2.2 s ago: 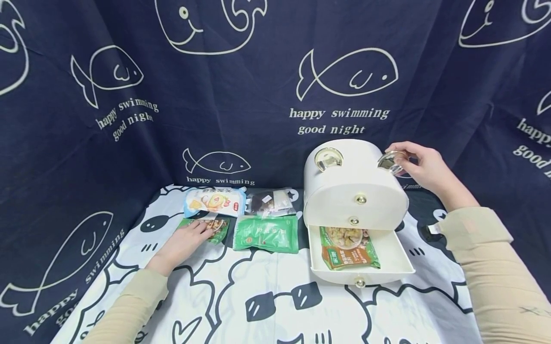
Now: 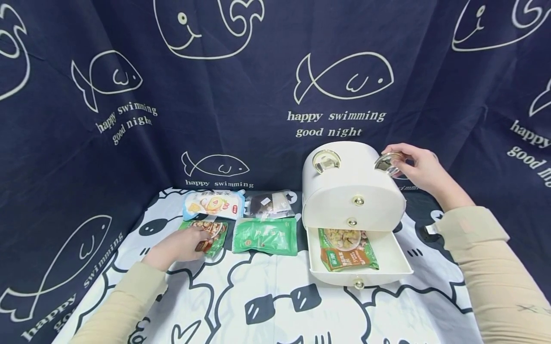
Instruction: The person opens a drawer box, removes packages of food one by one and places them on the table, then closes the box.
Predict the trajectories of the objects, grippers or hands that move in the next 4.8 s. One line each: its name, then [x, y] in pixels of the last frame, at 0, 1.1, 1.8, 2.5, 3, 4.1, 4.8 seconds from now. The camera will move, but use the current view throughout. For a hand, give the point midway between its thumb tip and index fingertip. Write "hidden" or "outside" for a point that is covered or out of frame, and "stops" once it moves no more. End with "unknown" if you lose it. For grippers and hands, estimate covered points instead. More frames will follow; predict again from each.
left hand: [209, 249] [233, 232] [251, 225] [270, 226] [290, 227] [322, 242] [339, 255]

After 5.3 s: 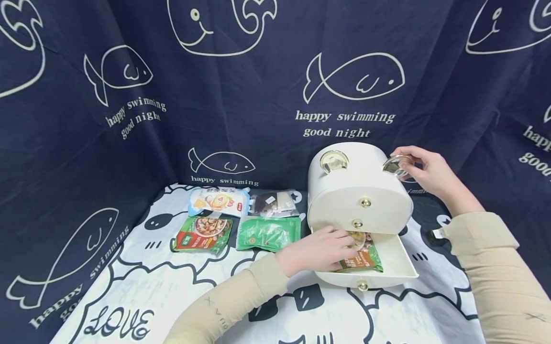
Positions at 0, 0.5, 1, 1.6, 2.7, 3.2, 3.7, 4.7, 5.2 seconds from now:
green and brown food packet: [355, 251] [355, 251] [355, 251] [352, 249] [350, 248] [349, 248] [348, 248] [348, 245] [344, 247]
left hand: [352, 263] [361, 266] [371, 267] [374, 265] [374, 259] [374, 256] [372, 254] [369, 249] [365, 250]

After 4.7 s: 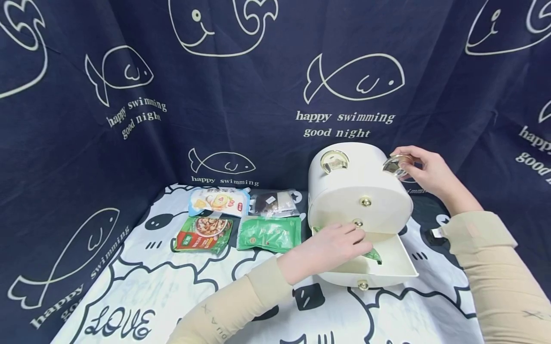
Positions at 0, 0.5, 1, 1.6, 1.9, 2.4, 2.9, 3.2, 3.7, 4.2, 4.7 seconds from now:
green and brown food packet: [348, 246] [344, 247] [332, 244] [312, 243] [300, 242] [281, 248] [269, 257] [267, 262] [265, 267] [266, 270] [266, 271]
left hand: [370, 250] [365, 251] [347, 246] [326, 247] [309, 250] [291, 259] [283, 265] [281, 271] [283, 284] [282, 292] [279, 295]

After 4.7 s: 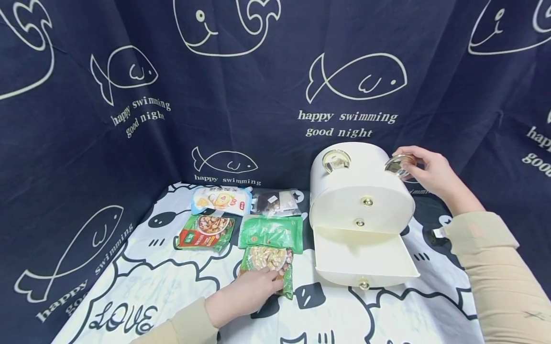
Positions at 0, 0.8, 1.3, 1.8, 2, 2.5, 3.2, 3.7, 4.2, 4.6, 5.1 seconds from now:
left hand: [280, 294] [301, 291] [328, 295] [356, 301] [365, 306] [378, 311] [378, 303] [376, 298] [374, 293] [371, 287] [368, 281]

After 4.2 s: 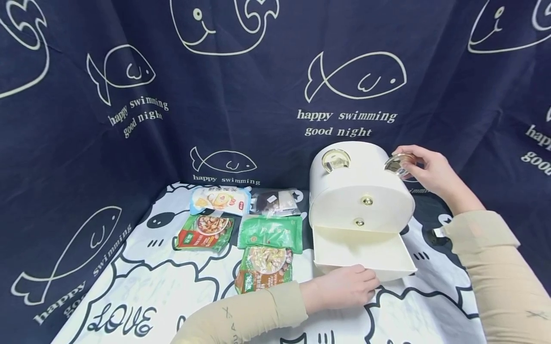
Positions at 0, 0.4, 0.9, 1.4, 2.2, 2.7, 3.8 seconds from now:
white drawer with gold knob: [362, 256] [360, 253] [359, 251] [358, 246] [356, 241] [356, 238] [355, 235]
left hand: [374, 293] [371, 287] [368, 280] [366, 268] [365, 261] [365, 255] [364, 248]

